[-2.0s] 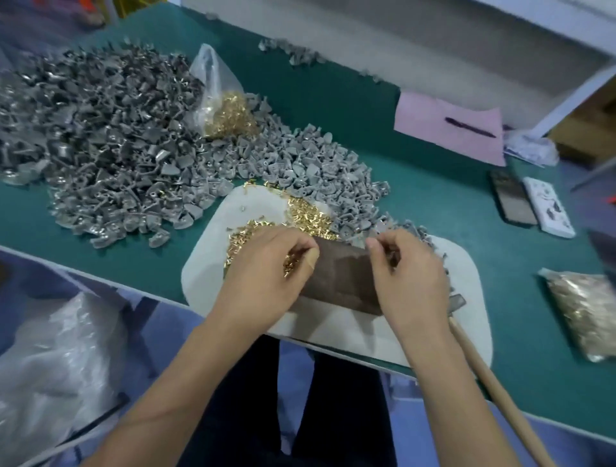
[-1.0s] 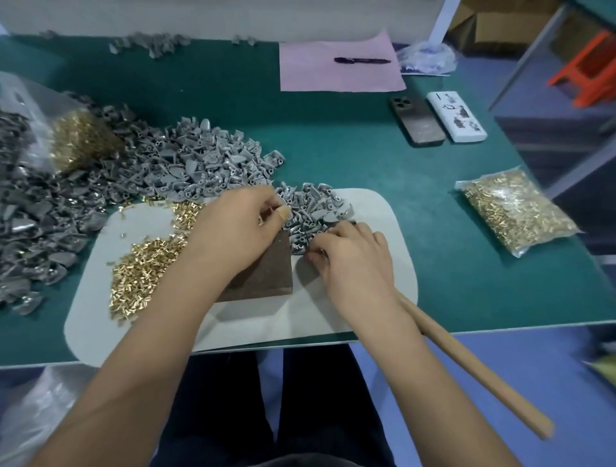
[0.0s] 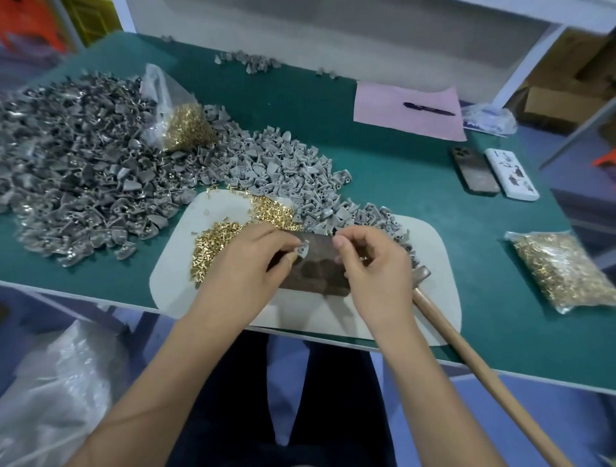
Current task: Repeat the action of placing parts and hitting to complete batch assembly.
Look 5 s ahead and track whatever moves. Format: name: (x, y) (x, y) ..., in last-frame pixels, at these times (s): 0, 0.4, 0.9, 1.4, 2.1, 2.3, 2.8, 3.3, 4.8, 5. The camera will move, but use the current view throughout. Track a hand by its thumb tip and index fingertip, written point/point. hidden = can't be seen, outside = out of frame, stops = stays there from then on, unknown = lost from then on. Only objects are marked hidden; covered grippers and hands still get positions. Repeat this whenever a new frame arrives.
hammer with wooden handle: (456, 340) (456, 340) (456, 340) (456, 340) (456, 340) (456, 340) (402, 247) (368, 219) (359, 233) (389, 215)
small grey part: (302, 250) (301, 251) (303, 254) (306, 253) (310, 252) (325, 260) stops
brass rivet: (336, 238) (327, 237) (306, 249) (308, 250) (312, 250) hidden hidden hidden hidden hidden
left hand: (290, 254)/(299, 242) (295, 241)/(314, 235) (300, 255)/(303, 252) (302, 254)/(303, 248) (301, 255)/(301, 250) (313, 260)/(312, 257) (317, 253)/(315, 251) (321, 251)/(319, 246) stops
right hand: (339, 238)/(334, 236) (334, 241)/(327, 233) (309, 248)/(309, 249) (312, 246)/(308, 246) (325, 252)/(318, 241) (401, 273)/(400, 261) (410, 259)/(394, 272) (376, 225)/(375, 256) (368, 241)/(356, 237) (399, 224)/(380, 239)

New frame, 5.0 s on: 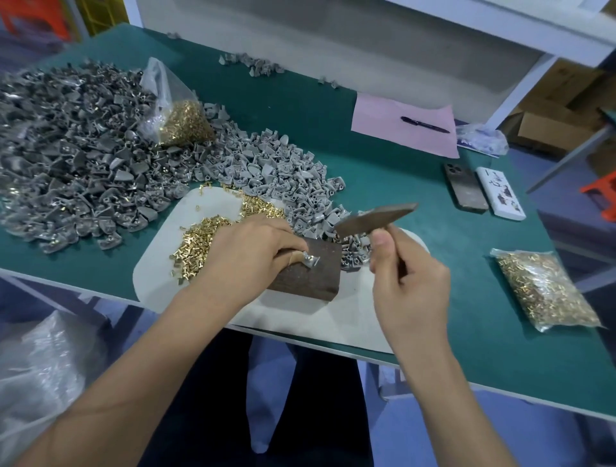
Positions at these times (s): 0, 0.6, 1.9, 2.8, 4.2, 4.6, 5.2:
hammer with wooden handle: (375, 221) (359, 220) (345, 220) (390, 295) (473, 385) stops
small grey part: (311, 260) (309, 260) (307, 259) (319, 256) (127, 246) (128, 241) (128, 241)
left hand: (308, 252)/(309, 247) (305, 253)/(306, 248) (304, 249)/(304, 244) (309, 257)/(307, 257) (103, 266)/(99, 254) (185, 250)/(186, 245) (324, 267)/(329, 263)
right hand: (386, 231)/(367, 245) (362, 233)/(350, 237) (356, 229)/(345, 228) (383, 304)/(387, 281) (128, 235)/(132, 236) (215, 216)/(215, 220) (380, 267)/(376, 261)

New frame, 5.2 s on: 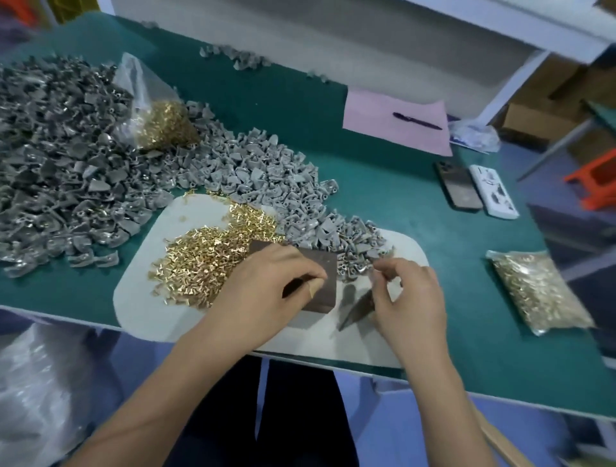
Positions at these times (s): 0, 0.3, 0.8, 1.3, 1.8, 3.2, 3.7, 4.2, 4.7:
small grey part: hidden hidden hidden (246, 307) (93, 308) (272, 266) (313, 274) (304, 278) (306, 278)
brass rivet: hidden hidden hidden hidden hidden (298, 245) (324, 261) (304, 272) hidden
left hand: (320, 283)/(325, 278) (322, 283)/(324, 278) (321, 282)/(323, 278) (263, 316)/(256, 280) (102, 298)/(111, 307) (259, 271)/(262, 264) (301, 275)/(303, 269) (304, 276)/(300, 270) (306, 276)/(305, 270)
right hand: (377, 277)/(373, 272) (371, 270)/(382, 252) (370, 260)/(368, 247) (246, 291)/(252, 275) (217, 261)/(187, 226) (309, 242)/(298, 251) (334, 262)/(328, 260) (308, 272)/(304, 272) (313, 271)/(307, 274)

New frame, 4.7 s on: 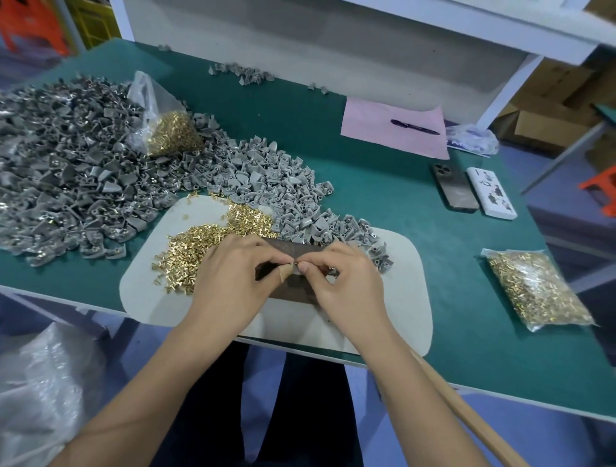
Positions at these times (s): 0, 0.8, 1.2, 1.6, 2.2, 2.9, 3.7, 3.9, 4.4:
hammer with wooden handle: (438, 383) (438, 383) (438, 383) (438, 383) (359, 310) (296, 255) (304, 255) (327, 233) (318, 243)
right hand: (302, 262)/(297, 265) (302, 259)/(297, 265) (302, 261)/(295, 262) (304, 263)/(299, 261) (369, 311)/(375, 308) (338, 259)/(326, 252) (337, 260)/(330, 250) (355, 247)/(347, 235) (344, 254)/(338, 240)

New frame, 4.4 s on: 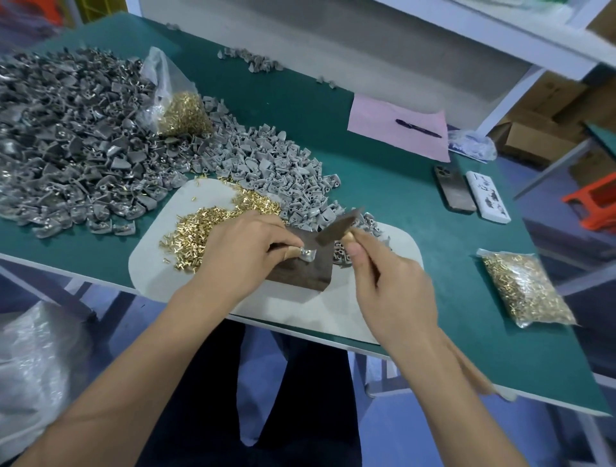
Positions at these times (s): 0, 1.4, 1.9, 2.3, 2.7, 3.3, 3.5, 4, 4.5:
hammer with wooden handle: (341, 227) (367, 299) (373, 310) stops
small grey part: (307, 254) (314, 245) (302, 266) (190, 252) (129, 245) hidden hidden hidden hidden
left hand: (303, 251)/(302, 244) (303, 246)/(303, 249) (298, 271)/(299, 270) (189, 259)/(189, 253) (117, 248)/(115, 247) (113, 237)/(110, 238) (128, 239)/(126, 239) (250, 225)/(253, 226) (332, 217)/(311, 212)
right hand: (358, 242)/(350, 229) (370, 314)/(373, 300) (314, 260)/(314, 254) (196, 249)/(200, 250) (177, 225)/(176, 228) (168, 227)/(172, 228) (172, 223)/(178, 224) (302, 212)/(300, 211) (357, 239)/(354, 234)

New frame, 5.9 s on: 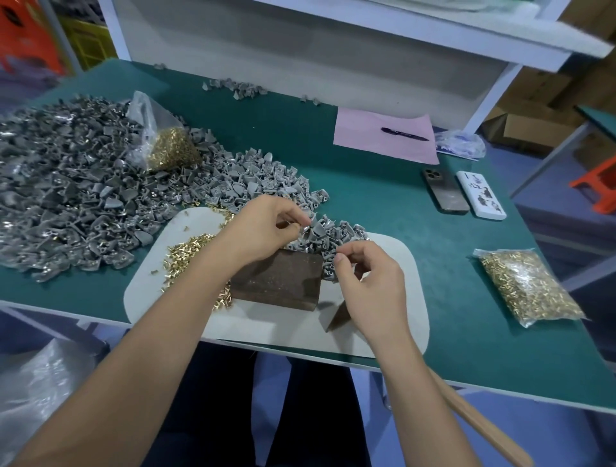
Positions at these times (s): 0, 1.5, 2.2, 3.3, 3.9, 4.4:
hammer with wooden handle: (448, 393) (448, 393) (448, 393) (448, 393) (363, 302) (317, 268)
small grey part: (305, 229) (273, 280) (271, 280) (281, 282) (302, 282) (300, 284)
left hand: (299, 227)/(311, 223) (268, 281)/(271, 276) (267, 283)/(272, 275) (272, 281)/(273, 277) (296, 281)/(294, 276) (294, 279)/(294, 277)
right hand: (340, 258)/(335, 254) (282, 277)/(273, 278) (280, 275)/(278, 286) (301, 273)/(293, 262) (370, 308)/(370, 304) (342, 269)/(334, 285)

